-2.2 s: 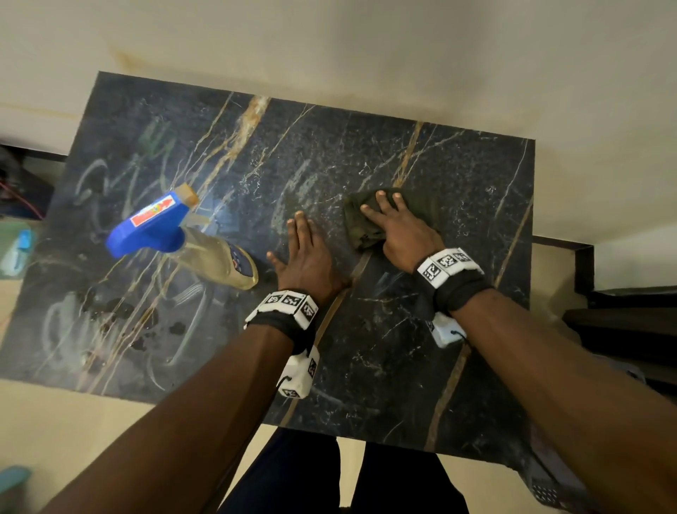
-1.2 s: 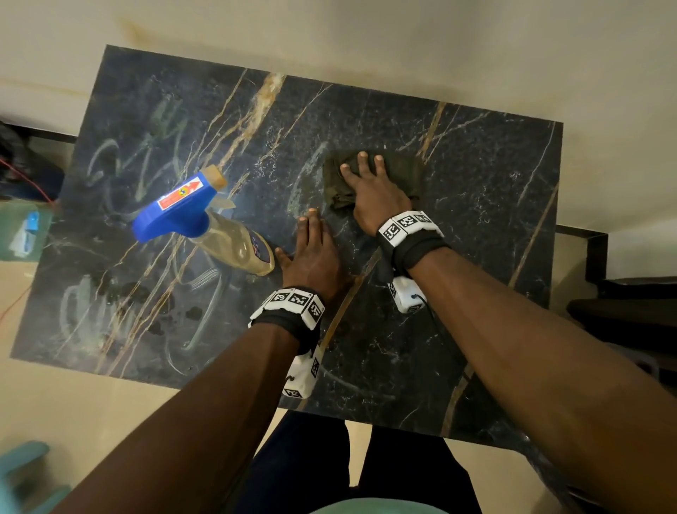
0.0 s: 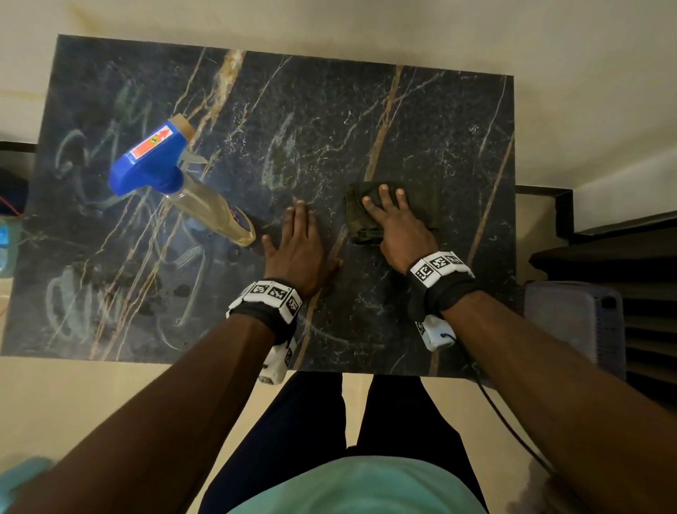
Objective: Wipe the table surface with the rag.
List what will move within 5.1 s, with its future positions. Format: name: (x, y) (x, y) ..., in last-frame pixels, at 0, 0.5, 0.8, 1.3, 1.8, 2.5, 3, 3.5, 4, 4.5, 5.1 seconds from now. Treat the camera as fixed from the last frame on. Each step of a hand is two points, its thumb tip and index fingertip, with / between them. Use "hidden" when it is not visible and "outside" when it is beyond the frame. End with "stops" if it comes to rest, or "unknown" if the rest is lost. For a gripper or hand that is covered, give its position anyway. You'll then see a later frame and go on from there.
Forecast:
dark green folded rag: (391, 212) (362, 189) (336, 212) (335, 220) (394, 211) (380, 246) (343, 237) (323, 249) (332, 246) (326, 304) (349, 271)
left hand: (343, 260)/(309, 211) (326, 289)/(297, 237) (314, 299)/(293, 238) (315, 296)/(293, 238) (318, 300)/(293, 239) (302, 325)/(270, 264) (301, 325)/(270, 264) (300, 327)/(269, 267) (289, 341)/(252, 277) stops
right hand: (388, 236)/(368, 195) (357, 208)/(339, 174) (331, 230)/(307, 198) (332, 235)/(311, 204) (388, 233)/(371, 194) (373, 264)/(355, 230) (339, 254)/(318, 221) (322, 266)/(297, 236) (326, 265)/(305, 232) (322, 322)/(299, 290) (343, 292)/(322, 258)

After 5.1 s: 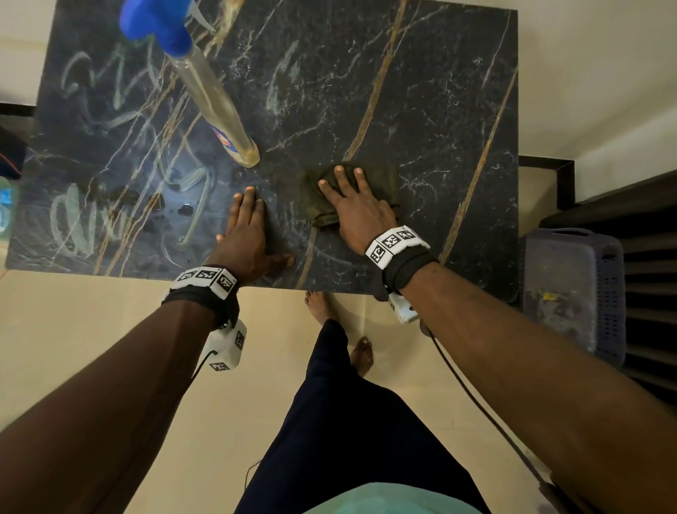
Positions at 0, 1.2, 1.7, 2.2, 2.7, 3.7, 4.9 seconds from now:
dark green folded rag: (352, 193) (377, 223) (338, 205) (316, 228) (314, 241) (396, 293) (298, 252)
left hand: (292, 262)/(258, 202) (296, 273)/(259, 201) (284, 274)/(256, 200) (269, 258)/(257, 201) (268, 256)/(257, 201) (269, 263)/(257, 199) (255, 224)/(243, 196)
right hand: (346, 214)/(325, 180) (364, 247)/(352, 205) (326, 226)/(313, 187) (312, 248)/(290, 211) (303, 263)/(290, 224) (381, 315)/(379, 269) (286, 273)/(263, 238)

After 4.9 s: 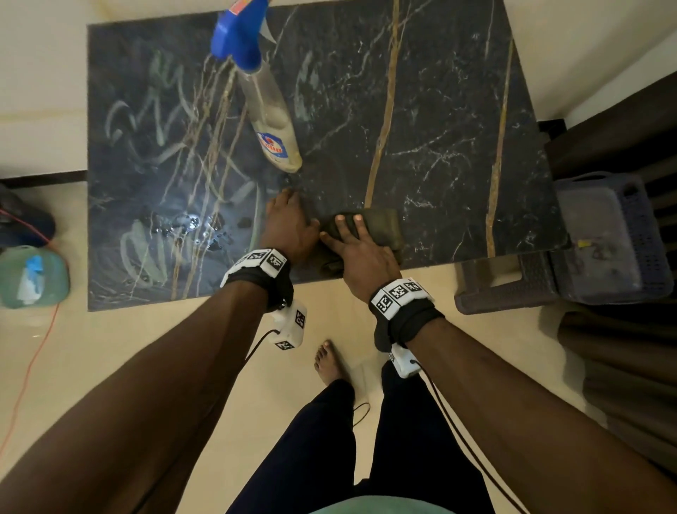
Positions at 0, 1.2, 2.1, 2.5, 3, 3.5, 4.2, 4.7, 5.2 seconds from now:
dark green folded rag: (360, 237) (456, 217) (490, 220) (413, 212) (340, 190) (330, 198) (288, 233) (289, 250) (352, 253)
clear spray bottle with blue trigger head: (261, 96) (412, 68) (485, 79) (487, 93) stops
left hand: (313, 220)/(294, 199) (433, 121)/(394, 90) (484, 149)/(451, 101) (349, 215)/(325, 183) (262, 250)/(232, 199) (261, 242)/(234, 198) (228, 232)/(233, 196) (237, 235)/(234, 198) (235, 238)/(234, 199)
right hand: (352, 259)/(323, 231) (453, 235)/(424, 214) (492, 243)/(467, 210) (423, 231)/(390, 202) (337, 216)/(311, 186) (334, 225)/(302, 195) (287, 256)/(257, 231) (287, 271)/(254, 249) (359, 281)/(322, 251)

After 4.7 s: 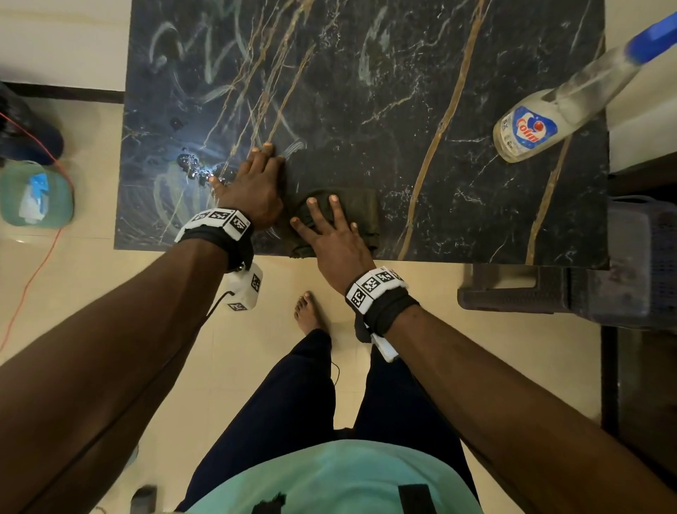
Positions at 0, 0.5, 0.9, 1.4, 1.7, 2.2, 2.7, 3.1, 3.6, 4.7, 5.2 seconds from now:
dark green folded rag: (331, 223) (395, 237) (356, 241) (331, 233) (338, 192) (363, 202) (346, 245) (341, 179) (350, 127) (384, 117) (384, 171)
left hand: (280, 198)/(281, 157) (277, 200)/(281, 158) (280, 201)/(282, 157) (280, 198)/(281, 157) (278, 187)/(281, 157) (278, 188)/(282, 157) (282, 188)/(282, 156) (282, 176)/(280, 151) (323, 179)/(291, 122) (335, 183)/(297, 112) (336, 181)/(300, 113)
right hand: (326, 244)/(295, 215) (396, 267)/(364, 229) (351, 270)/(323, 232) (324, 263)/(297, 228) (334, 214)/(304, 182) (363, 226)/(331, 191) (352, 270)/(313, 243) (340, 200)/(307, 178) (348, 146)/(317, 122) (381, 144)/(353, 111) (379, 196)/(355, 158)

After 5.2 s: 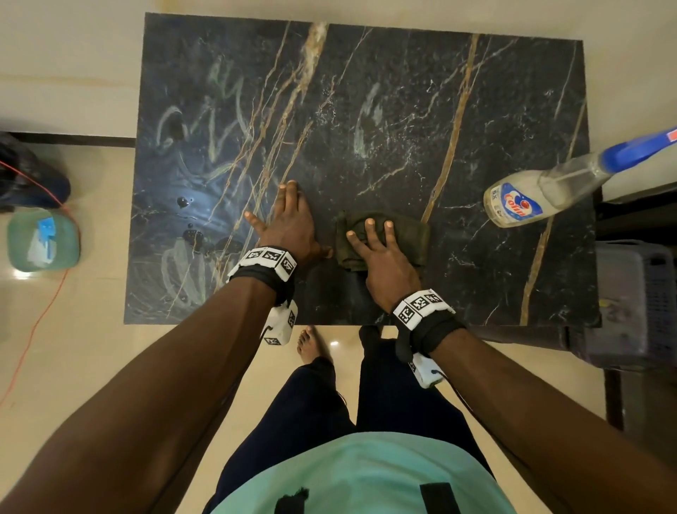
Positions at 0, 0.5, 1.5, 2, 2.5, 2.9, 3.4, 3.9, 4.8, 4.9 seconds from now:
dark green folded rag: (381, 242) (354, 209) (354, 175) (378, 166) (404, 163) (394, 143) (361, 124) (388, 97) (420, 53) (419, 45)
left hand: (335, 254)/(299, 190) (333, 250)/(300, 191) (335, 253)/(298, 190) (349, 228)/(306, 173) (363, 217)/(327, 152) (363, 219)/(328, 153) (364, 218)/(327, 151) (369, 210)/(327, 148) (377, 191)/(345, 127) (377, 191)/(346, 126)
right hand: (376, 265)/(352, 230) (346, 234)/(322, 202) (354, 191)/(327, 163) (377, 186)/(349, 154) (400, 182)/(377, 151) (383, 167)/(364, 134) (354, 144)/(331, 117) (383, 116)/(357, 90) (414, 86)/(392, 51) (412, 73)/(393, 39)

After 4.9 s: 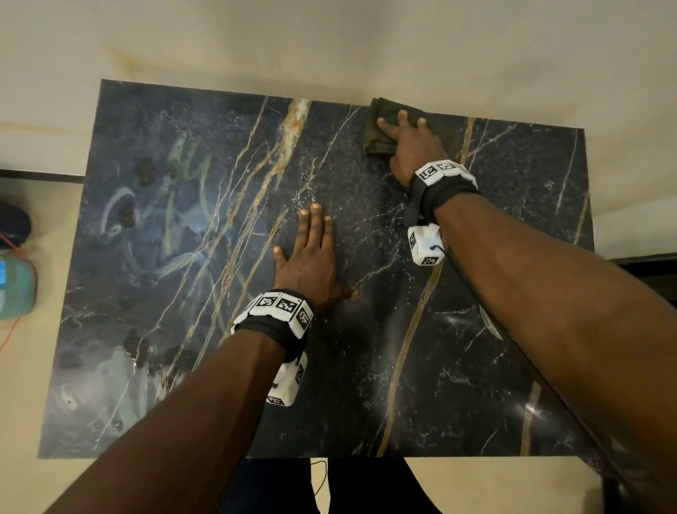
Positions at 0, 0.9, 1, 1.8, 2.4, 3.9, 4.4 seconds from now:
dark green folded rag: (409, 130) (347, 131) (334, 138) (309, 128) (275, 110) (294, 162) (291, 175)
left hand: (358, 295)/(325, 218) (355, 297)/(326, 220) (355, 296)/(327, 220) (183, 191)/(139, 147) (184, 195)/(142, 150) (184, 199)/(144, 153) (186, 202)/(144, 152)
right hand: (401, 158)/(381, 121) (340, 158)/(313, 126) (334, 162)/(303, 132) (312, 156)/(289, 116) (265, 137)/(251, 101) (295, 189)/(267, 150) (284, 202)/(267, 160)

